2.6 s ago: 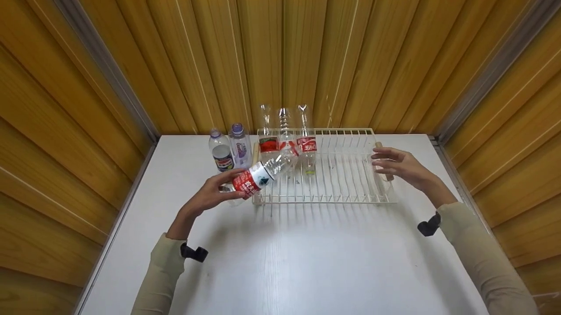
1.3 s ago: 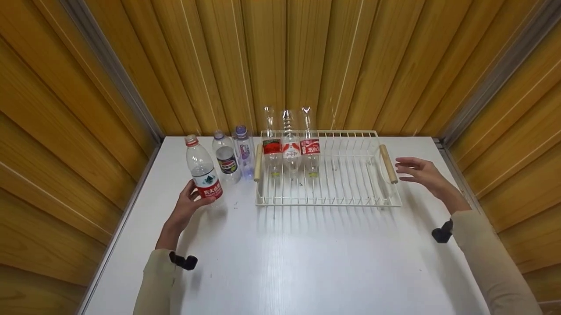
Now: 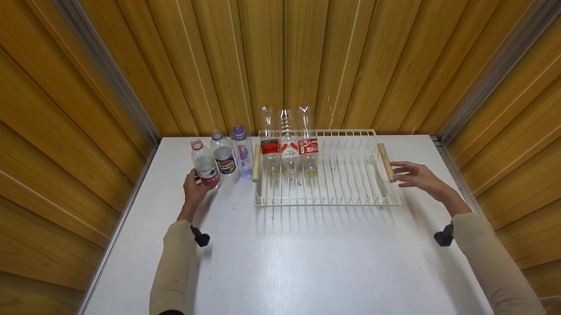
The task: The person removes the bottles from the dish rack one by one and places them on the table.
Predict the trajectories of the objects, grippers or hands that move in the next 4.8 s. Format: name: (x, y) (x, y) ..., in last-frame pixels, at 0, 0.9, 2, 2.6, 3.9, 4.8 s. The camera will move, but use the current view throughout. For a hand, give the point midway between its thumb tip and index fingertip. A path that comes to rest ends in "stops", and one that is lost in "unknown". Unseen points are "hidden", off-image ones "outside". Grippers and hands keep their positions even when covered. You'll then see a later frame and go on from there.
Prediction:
clear Coca-Cola bottle with red label: (308, 144) (308, 144) (308, 144) (308, 144) (308, 143) (318, 132)
left hand: (212, 178) (206, 184) (258, 180) stops
right hand: (397, 173) (397, 173) (398, 174) (398, 172) (315, 157) (331, 147)

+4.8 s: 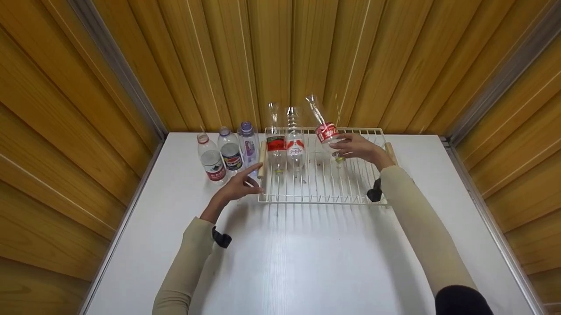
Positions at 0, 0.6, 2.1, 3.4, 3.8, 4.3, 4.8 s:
clear Coca-Cola bottle with red label: (325, 129) (324, 132) (321, 173) (306, 174) (283, 163) (249, 158) (220, 166)
left hand: (267, 180) (267, 179) (280, 177) (284, 185) (263, 181) (250, 185) (233, 188)
right hand: (337, 146) (352, 138) (349, 169) (361, 161) (388, 157) (398, 161) (404, 162)

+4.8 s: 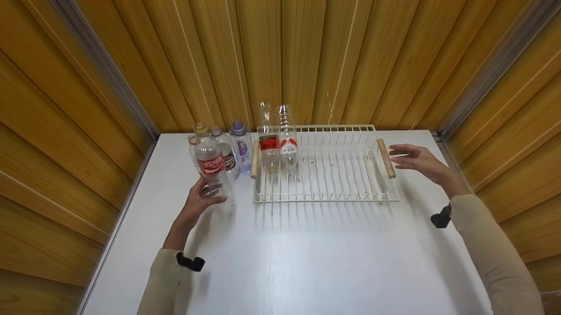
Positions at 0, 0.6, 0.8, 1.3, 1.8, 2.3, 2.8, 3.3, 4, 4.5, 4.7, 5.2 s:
clear Coca-Cola bottle with red label: (212, 166) (180, 171) (178, 176) (180, 170) (182, 169) stops
left hand: (226, 188) (199, 195) (196, 196) (193, 189) (193, 186) (194, 185) (193, 186) (194, 198) (239, 187) (256, 181) stops
right hand: (397, 158) (396, 165) (395, 166) (396, 167) (395, 168) (395, 167) (396, 167) (395, 167) (395, 166) (399, 172) (401, 170) (398, 158)

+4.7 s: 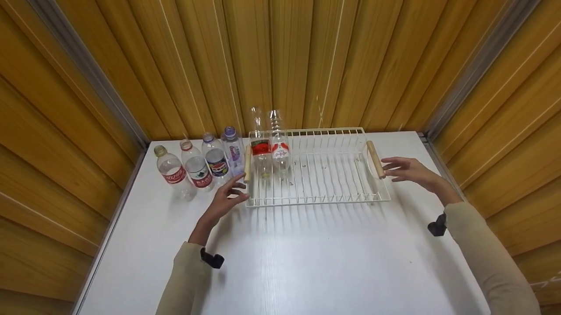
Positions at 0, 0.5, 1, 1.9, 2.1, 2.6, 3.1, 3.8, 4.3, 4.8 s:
clear ribbed bottle with white and orange-red label: (280, 146) (280, 146) (280, 146) (280, 146) (280, 146) (279, 141) (291, 135) (302, 157) (300, 172) (297, 178)
left hand: (252, 187) (252, 188) (251, 188) (251, 187) (251, 188) (252, 188) (252, 188) (251, 187) (250, 188) (242, 178)
right hand: (390, 170) (386, 159) (339, 154) (292, 159) (291, 159) (292, 155) (309, 143) (326, 158) (325, 166) (324, 170)

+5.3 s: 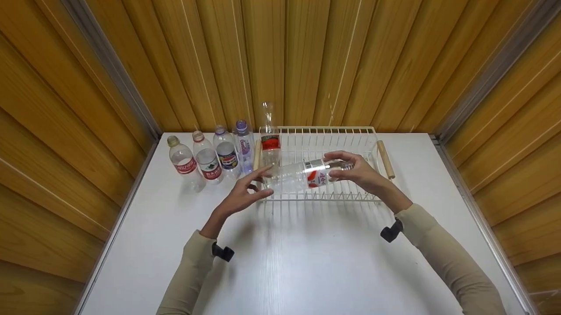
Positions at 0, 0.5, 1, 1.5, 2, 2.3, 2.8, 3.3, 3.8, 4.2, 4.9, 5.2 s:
clear ribbed bottle with white and orange-red label: (303, 176) (302, 180) (297, 185) (272, 176) (228, 156) (199, 161) (173, 170) (173, 179) (171, 181) (170, 184) (168, 183) (165, 180)
left hand: (277, 180) (285, 188) (283, 193) (260, 188) (221, 178) (204, 182) (193, 190) (187, 196) (182, 200) (181, 202) (177, 197) (176, 194)
right hand: (332, 170) (328, 174) (330, 176) (356, 162) (379, 158) (387, 159) (396, 160) (396, 164) (395, 167) stops

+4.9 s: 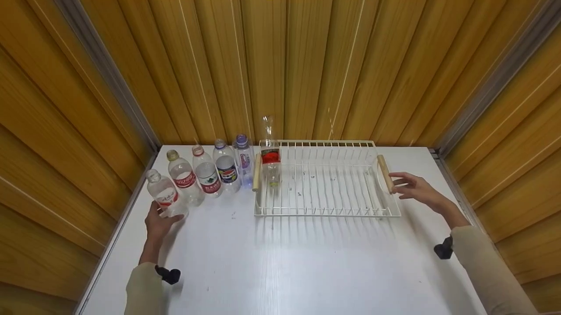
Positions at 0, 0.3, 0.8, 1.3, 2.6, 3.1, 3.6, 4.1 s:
left hand: (176, 211) (174, 208) (175, 206) (175, 206) (188, 223) (219, 210) (247, 196) (262, 195)

